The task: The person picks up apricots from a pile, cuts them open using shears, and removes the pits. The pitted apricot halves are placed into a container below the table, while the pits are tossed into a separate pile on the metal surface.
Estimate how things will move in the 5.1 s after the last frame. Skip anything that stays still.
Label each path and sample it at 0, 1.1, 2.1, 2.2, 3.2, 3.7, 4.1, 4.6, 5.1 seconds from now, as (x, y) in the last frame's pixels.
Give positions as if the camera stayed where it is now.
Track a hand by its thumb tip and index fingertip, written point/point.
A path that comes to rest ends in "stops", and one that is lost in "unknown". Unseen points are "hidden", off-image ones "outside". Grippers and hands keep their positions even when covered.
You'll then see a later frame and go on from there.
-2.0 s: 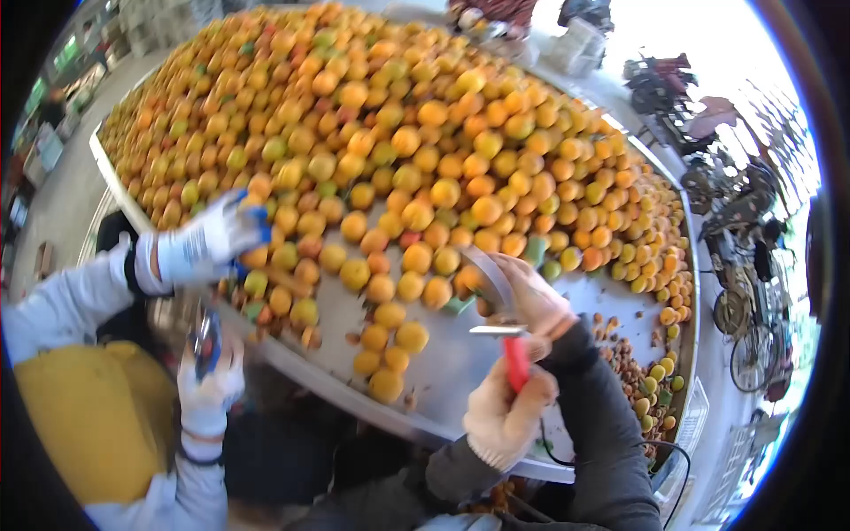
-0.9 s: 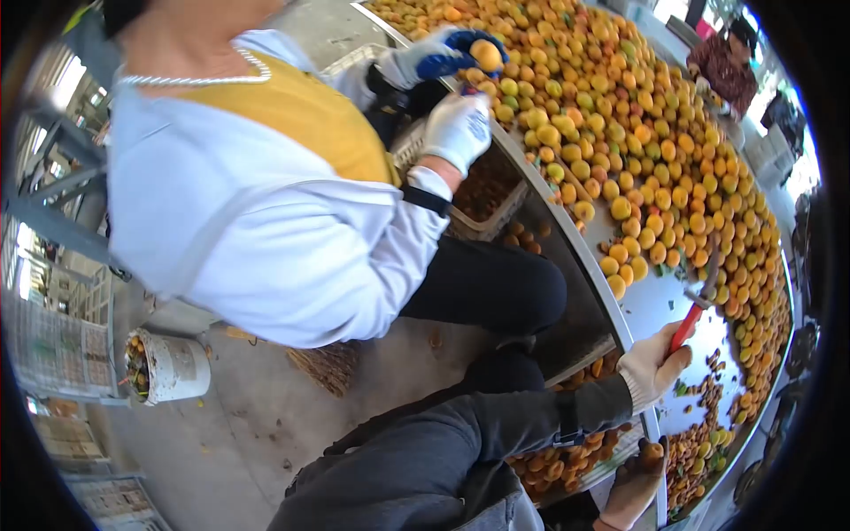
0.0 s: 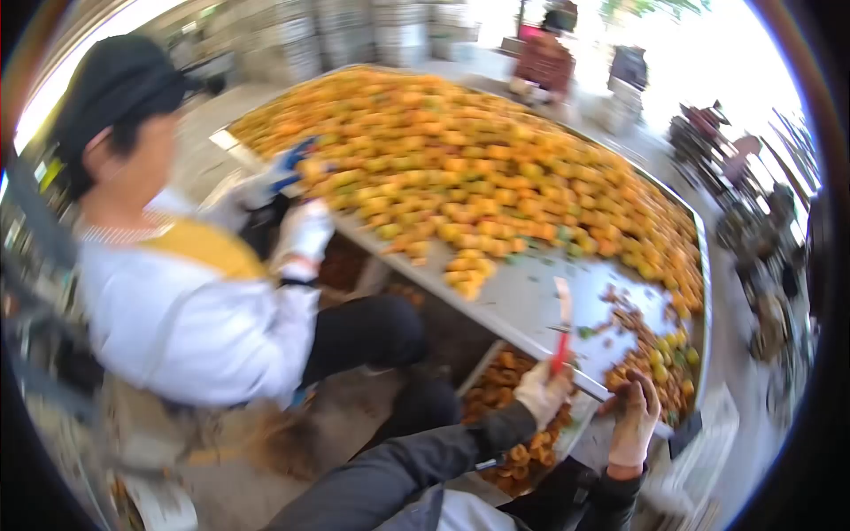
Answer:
red-handled curved knife: (563, 332) (520, 225) (532, 227) (532, 229) (542, 228) (550, 229) (557, 228) (542, 234) (533, 235)
left hand: (570, 370)/(573, 362) (549, 246)/(545, 240) (555, 251)/(553, 247) (555, 254)/(550, 250) (560, 252)/(557, 251) (565, 254)/(560, 254) (572, 255)/(567, 252) (564, 255)/(560, 254) (559, 251)/(554, 250)
right hand: (640, 382)/(631, 370) (534, 195)/(546, 199) (569, 225)/(573, 220) (579, 236)/(581, 229) (590, 246)/(588, 249) (696, 281)/(700, 287) (661, 259)/(659, 250) (612, 205)/(618, 211) (570, 214)/(574, 219)

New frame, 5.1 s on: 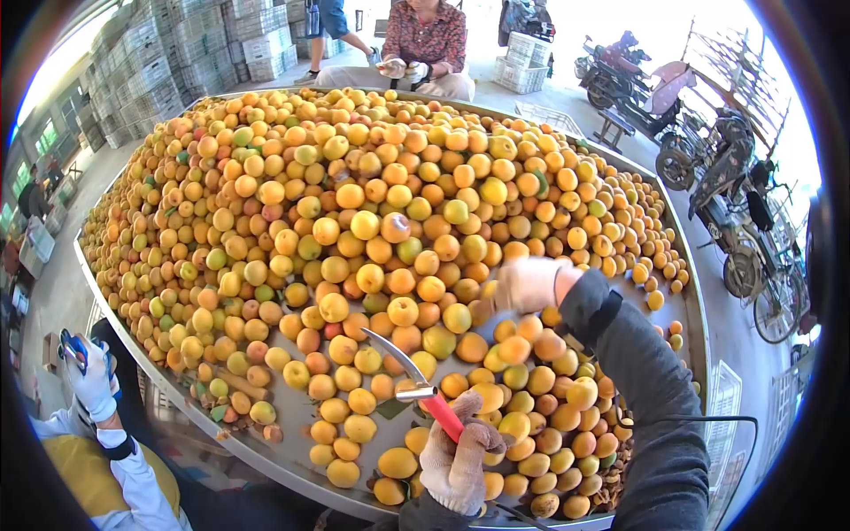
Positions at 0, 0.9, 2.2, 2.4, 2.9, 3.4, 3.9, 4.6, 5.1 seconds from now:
red-handled curved knife: (420, 393) (387, 414) (663, 487) (675, 492) (698, 509) (699, 498) (704, 500) (713, 502) (705, 505)
small green apricot: (605, 451) (605, 451) (605, 451) (605, 451) (605, 451) (605, 451) (605, 451) (651, 417) (642, 401)
left hand: (477, 429)/(469, 403) (433, 460)/(438, 432) unknown
right hand: (491, 284)/(501, 286) (380, 343)/(399, 322) (640, 507)/(652, 485) (656, 508)/(661, 493) (695, 514)/(681, 520) (698, 505)/(695, 490) (703, 507)/(702, 490) (713, 508)/(707, 499) (705, 509)/(701, 500)

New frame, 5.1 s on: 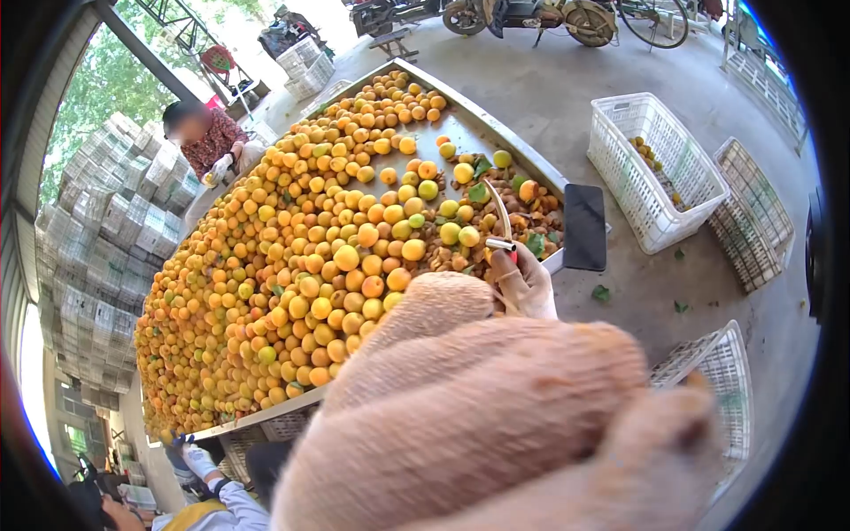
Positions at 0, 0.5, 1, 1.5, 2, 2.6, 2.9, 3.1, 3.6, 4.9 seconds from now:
red-handled curved knife: (502, 244) (521, 260) (487, 250) (452, 258) (421, 276) (418, 282) (426, 277) (449, 266) (498, 245) (420, 268)
left hand: (484, 526)/(554, 471) (459, 330)/(428, 268) (417, 326)/(374, 302) (363, 323)/(347, 303) (341, 369)/(332, 368) (257, 348)/(252, 343) (275, 351)/(260, 345) (281, 342)/(273, 340) (388, 302)/(379, 289) (317, 294)/(279, 273)
right hand: (498, 250)/(487, 245) (515, 250)/(504, 243) (481, 257)/(474, 253) (448, 265)/(445, 263) (418, 282)/(414, 276) (415, 292)/(411, 279) (422, 287)/(419, 275) (443, 274)/(439, 263) (490, 252)/(483, 247) (414, 277)/(412, 263)

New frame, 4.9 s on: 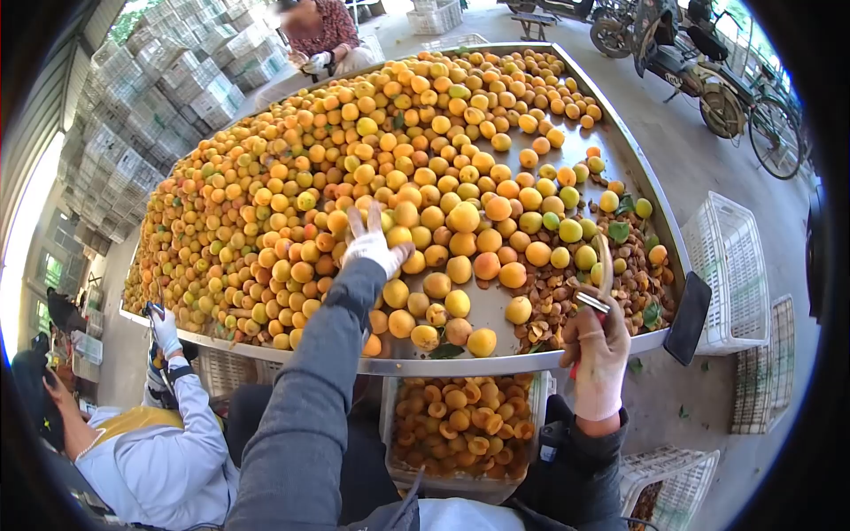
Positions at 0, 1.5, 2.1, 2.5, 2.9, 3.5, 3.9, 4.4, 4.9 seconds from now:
red-handled curved knife: (594, 303) (627, 261) (523, 319) (437, 359) (433, 352) (431, 358) (436, 355) (436, 352) (469, 344)
yellow-orange apricot: hidden (467, 302) (439, 305) (411, 327) (403, 319) (401, 318) (405, 318) (411, 320) (430, 326)
left hand: (410, 250)/(370, 204) (497, 340)/(494, 324) (422, 317)/(442, 282) (397, 346)/(411, 304) (395, 336)/(404, 300) (391, 334)/(400, 300) (396, 335)/(405, 299) (402, 337)/(410, 302) (428, 343)/(437, 303)
right hand: (585, 310)/(583, 290) (625, 263)/(615, 255) (517, 327)/(513, 316) (434, 369)/(440, 350) (423, 360)/(432, 342) (423, 365)/(428, 342) (428, 365)/(434, 343) (432, 363)/(435, 337) (462, 353)/(460, 336)

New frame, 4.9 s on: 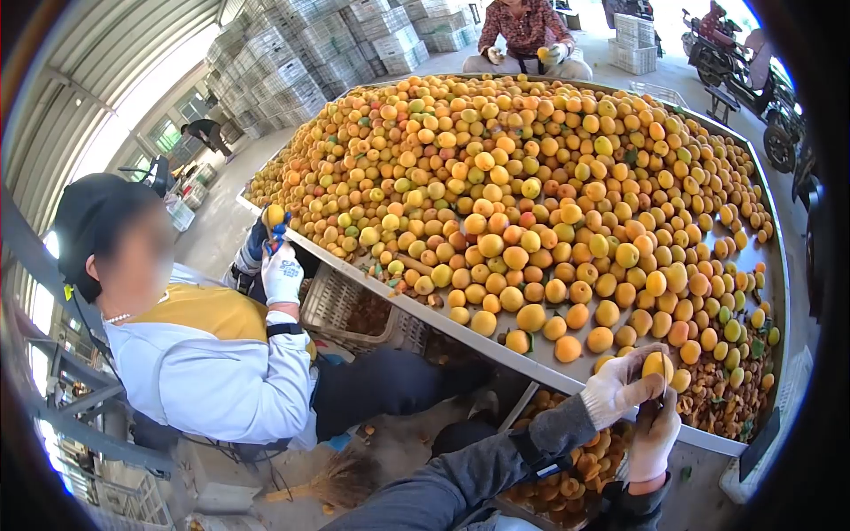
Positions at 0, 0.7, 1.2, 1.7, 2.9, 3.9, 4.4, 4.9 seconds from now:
red-handled curved knife: (660, 396) (648, 402) (648, 402) (649, 402) (646, 399) (691, 403) (687, 390) (729, 399)
yellow-orange apricot: (657, 369) (653, 377) (654, 371) (653, 369) (654, 369) (646, 361) (628, 358) (627, 389)
left hand: (659, 384)/(663, 351) (655, 406)/(661, 347) (656, 394)/(658, 343) (656, 387)/(658, 342) (659, 395)/(657, 346) (658, 388)/(655, 346) (617, 341)/(644, 339) (630, 359)/(643, 371)
right hand: (651, 401)/(656, 386) (634, 403)/(649, 386) (635, 400)/(649, 391) (629, 398)/(644, 383) (635, 400)/(647, 381) (665, 400)/(664, 387) (676, 385)/(660, 379) (718, 384)/(719, 366)

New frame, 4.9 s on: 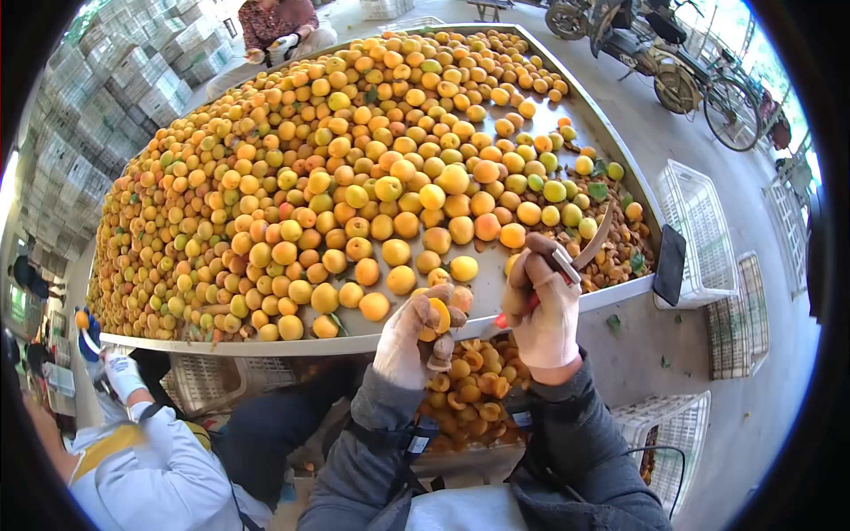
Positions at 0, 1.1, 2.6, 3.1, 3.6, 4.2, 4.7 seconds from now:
red-handled curved knife: (567, 265) (464, 194) hidden (415, 283) (427, 325) (428, 315) (427, 307)
yellow-orange apricot: (433, 319) (383, 295) (350, 270) hidden hidden hidden hidden
yellow-orange apricot: hidden hidden (457, 268) (383, 281) (371, 294) (381, 291) (395, 297)
left hand: (409, 292)/(445, 290) (359, 270)/(390, 278) (334, 287)/(350, 271) (358, 281)/(400, 275) (362, 309)/(386, 272) (396, 308)/(382, 269) (414, 314)/(389, 272)
right hand: (537, 259)/(528, 240) (424, 212)/(414, 198) (472, 270)/(464, 252) (409, 299)/(386, 257) (416, 327)/(403, 312) (414, 314)/(407, 303) (405, 337)/(396, 330)

